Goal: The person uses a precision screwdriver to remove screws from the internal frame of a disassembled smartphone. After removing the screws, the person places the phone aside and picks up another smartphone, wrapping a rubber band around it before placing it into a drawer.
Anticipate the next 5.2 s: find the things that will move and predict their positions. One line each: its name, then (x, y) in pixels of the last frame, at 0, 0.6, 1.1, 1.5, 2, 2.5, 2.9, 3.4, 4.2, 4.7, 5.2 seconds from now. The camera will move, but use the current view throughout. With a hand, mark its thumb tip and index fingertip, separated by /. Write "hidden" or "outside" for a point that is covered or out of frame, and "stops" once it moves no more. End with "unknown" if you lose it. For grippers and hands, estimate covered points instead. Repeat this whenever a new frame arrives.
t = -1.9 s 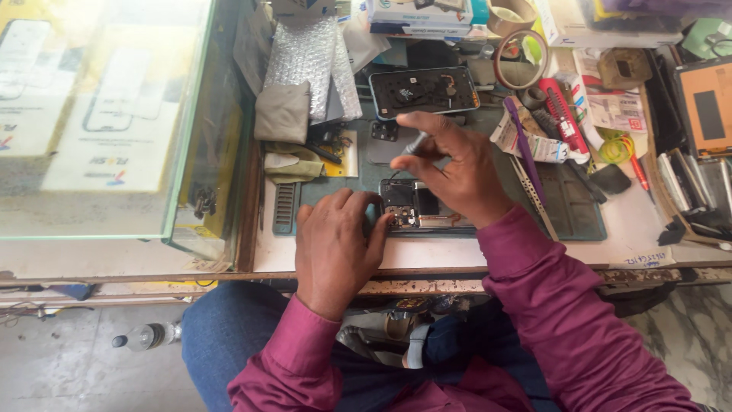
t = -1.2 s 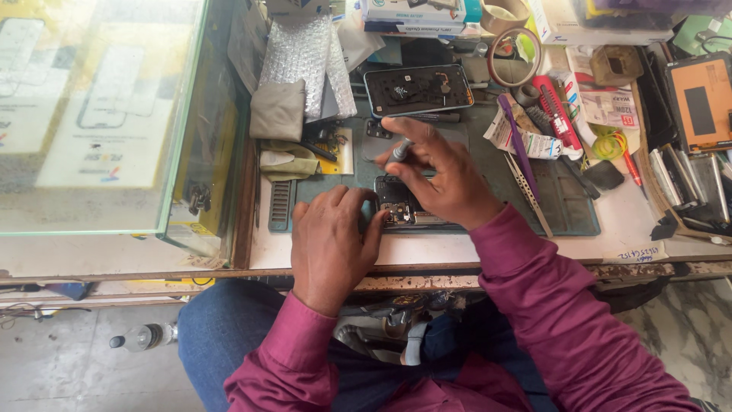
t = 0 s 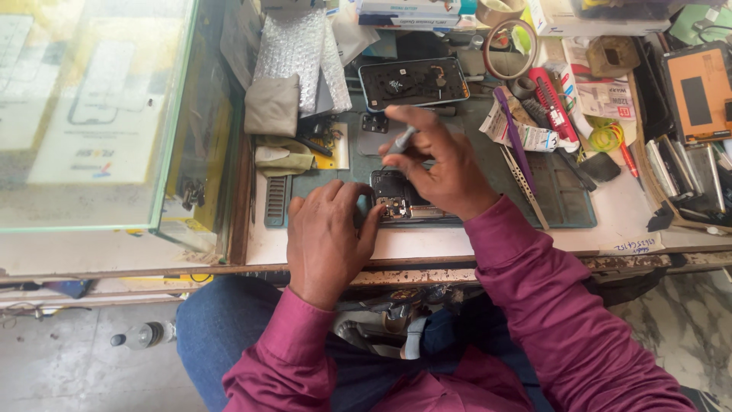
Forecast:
silver precision screwdriver: (401, 142) (446, 115) (444, 121) (418, 147) (414, 151) (412, 153) (413, 154) (503, 130) (523, 171) (513, 174) (512, 178)
left hand: (381, 208)/(366, 193) (381, 211)/(367, 195) (380, 202)/(367, 182) (385, 202)/(381, 181) (382, 201)/(380, 197) (381, 202)/(379, 200) (379, 201)/(374, 198) stops
right hand: (392, 156)/(398, 107) (432, 123)/(454, 71) (428, 131)/(456, 72) (411, 160)/(421, 97) (406, 165)/(415, 103) (404, 169)/(415, 112) (405, 171)/(418, 120) (486, 139)/(526, 88) (505, 180)/(538, 136) (505, 182)/(524, 143) (498, 183)/(518, 149)

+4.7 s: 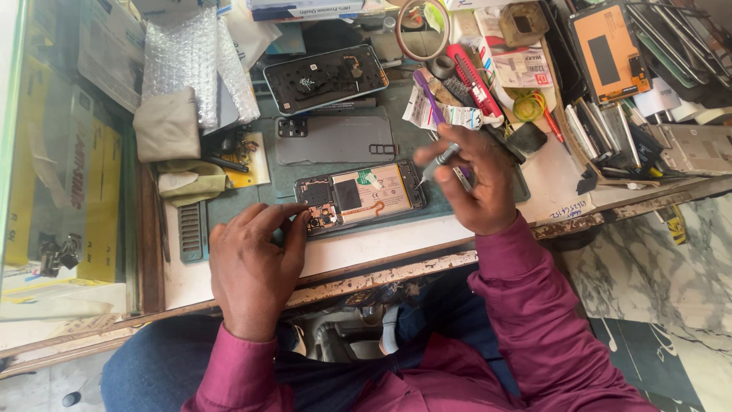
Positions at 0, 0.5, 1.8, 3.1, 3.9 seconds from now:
silver precision screwdriver: (441, 160) (442, 164) (439, 161) (420, 215) (417, 211)
left hand: (306, 217)/(303, 211) (307, 217)/(302, 212) (304, 216)/(302, 211) (372, 249)/(370, 239) (368, 244)/(366, 237)
right hand: (436, 170)/(446, 127) (430, 171)/(443, 133) (419, 171)/(435, 127) (414, 225)/(438, 182) (411, 223)/(431, 180)

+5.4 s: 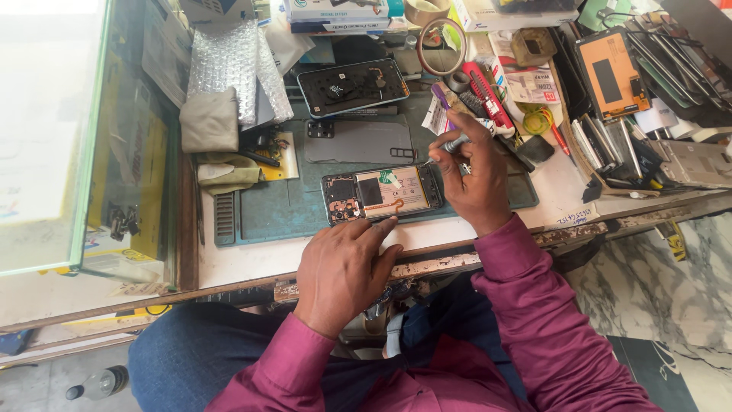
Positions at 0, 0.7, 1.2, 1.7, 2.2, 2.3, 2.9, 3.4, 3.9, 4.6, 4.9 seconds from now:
silver precision screwdriver: (451, 147) (443, 141) (439, 136) (440, 134) (444, 137) (439, 135) (433, 144) (435, 138) (462, 124) (441, 130) (443, 132)
right hand: (432, 149)/(451, 109) (424, 146)/(441, 100) (434, 143)/(439, 99) (425, 147)/(436, 99) (426, 146)/(442, 102) (424, 149)/(436, 97) (418, 152)/(430, 102) (415, 152)/(429, 101) (447, 137)/(466, 76) (432, 135)/(437, 117) (406, 153)/(410, 142)

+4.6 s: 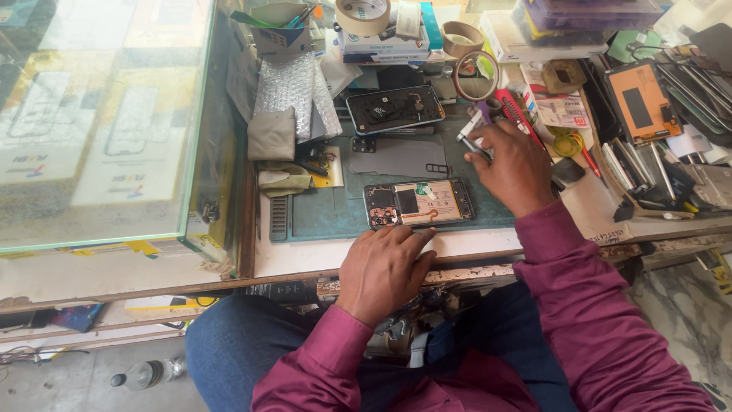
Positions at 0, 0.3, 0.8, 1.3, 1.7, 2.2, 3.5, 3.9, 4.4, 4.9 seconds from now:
opened smartphone with light blue frame: (419, 204) (419, 204) (419, 204) (414, 204) (426, 190) (442, 206) (415, 245) (417, 248) (415, 249) (347, 202)
small black SIM tray: (436, 168) (436, 168) (435, 167) (453, 179) hidden hidden (493, 235) (490, 241) hidden hidden
left hand: (431, 256)/(429, 231) (430, 256)/(429, 234) (392, 228)/(361, 181) (395, 235)/(358, 186) (426, 235)/(382, 159) (479, 231)/(441, 155) (434, 274)/(470, 190) (424, 277)/(477, 197) (425, 287)/(471, 192) (372, 207)/(325, 131)
right hand: (465, 155)/(470, 138) (439, 170)/(444, 161) (446, 168)/(445, 160) (454, 182)/(464, 175) (462, 197)/(470, 192) (473, 201)/(480, 196) (493, 248)/(497, 223) (501, 242)/(494, 231) (489, 246)/(476, 244) (436, 183)/(439, 161)

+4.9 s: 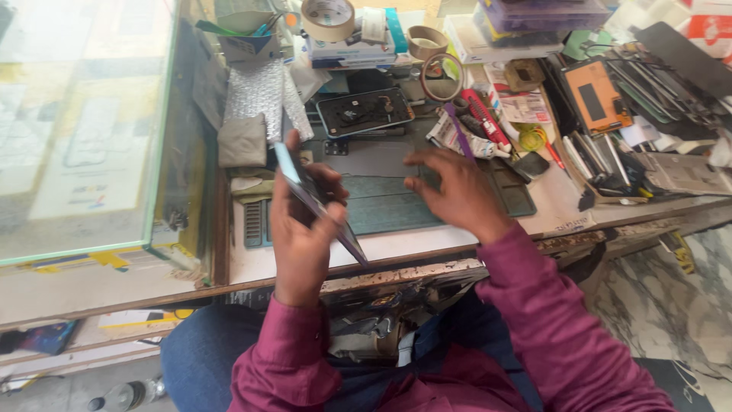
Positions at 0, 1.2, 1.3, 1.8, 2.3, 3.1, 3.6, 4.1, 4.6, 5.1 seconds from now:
opened smartphone with light blue frame: (319, 204) (335, 226) (336, 222) (339, 220) (344, 222) (332, 225) (348, 230) (399, 259) (404, 268) (421, 252)
silver phone back cover: (371, 158) (343, 214) (343, 216) (340, 220) (346, 222) (336, 225) (351, 230) (402, 260) (405, 270) (398, 260)
yellow rubber band: hidden hidden hidden hidden hidden hidden hidden (440, 204) (450, 201) (423, 207)
left hand: (344, 207)/(294, 135) (272, 195)/(335, 167) (272, 197)/(334, 170) (295, 189)/(336, 163) (339, 198)/(346, 160) (336, 217)/(342, 177) (354, 223)/(363, 182) (407, 257)/(425, 197) (412, 272)/(440, 229) (429, 270)/(428, 224)
right hand: (409, 182)/(411, 161) (369, 261)/(364, 227) (361, 269)/(356, 231) (361, 286)/(354, 249) (387, 272)/(362, 236) (536, 166)/(539, 152) (519, 150)/(521, 150) (453, 198)/(461, 193) (473, 185)/(483, 181) (435, 255)/(446, 243)

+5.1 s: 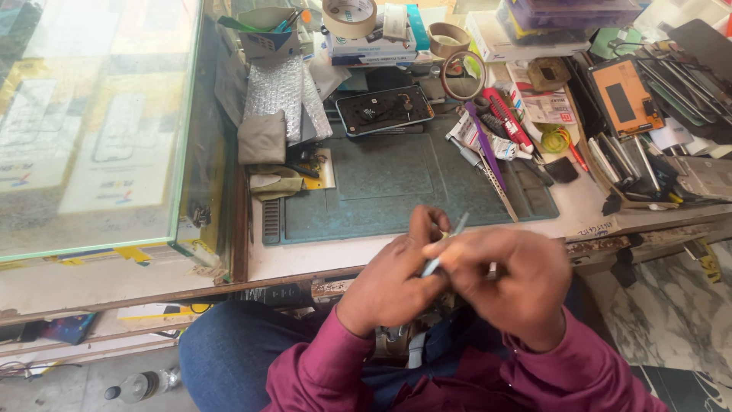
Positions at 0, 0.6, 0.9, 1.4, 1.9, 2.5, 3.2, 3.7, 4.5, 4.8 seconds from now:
opened smartphone with light blue frame: (440, 254) (406, 250) (399, 246) (405, 275) (412, 285) (411, 276) (414, 270) (423, 273) (419, 274) (414, 275)
silver phone back cover: (418, 262) (411, 250) (403, 247) (406, 274) (414, 286) (412, 276) (417, 273) (419, 275) (422, 277) (415, 276)
yellow rubber band: (442, 208) (408, 215) (392, 207) (407, 224) (426, 233) (424, 223) (431, 227) (440, 235) (433, 241) (413, 226)
left hand: (448, 272)/(447, 225) (431, 234)/(420, 196) (403, 224)/(429, 223) (401, 245)/(444, 251) (409, 248)/(451, 239) (386, 225)/(449, 240) (413, 228)/(446, 216) (436, 280)/(441, 211) (433, 277)/(448, 213) (406, 265)/(445, 203)
right hand: (457, 258)/(469, 246) (459, 218)/(465, 202) (445, 235)/(449, 218) (454, 245)/(460, 189) (470, 246)/(462, 217) (450, 263)/(454, 203) (452, 240)/(459, 208) (451, 244)/(460, 236) (461, 242)/(466, 227) (465, 240)/(460, 217)

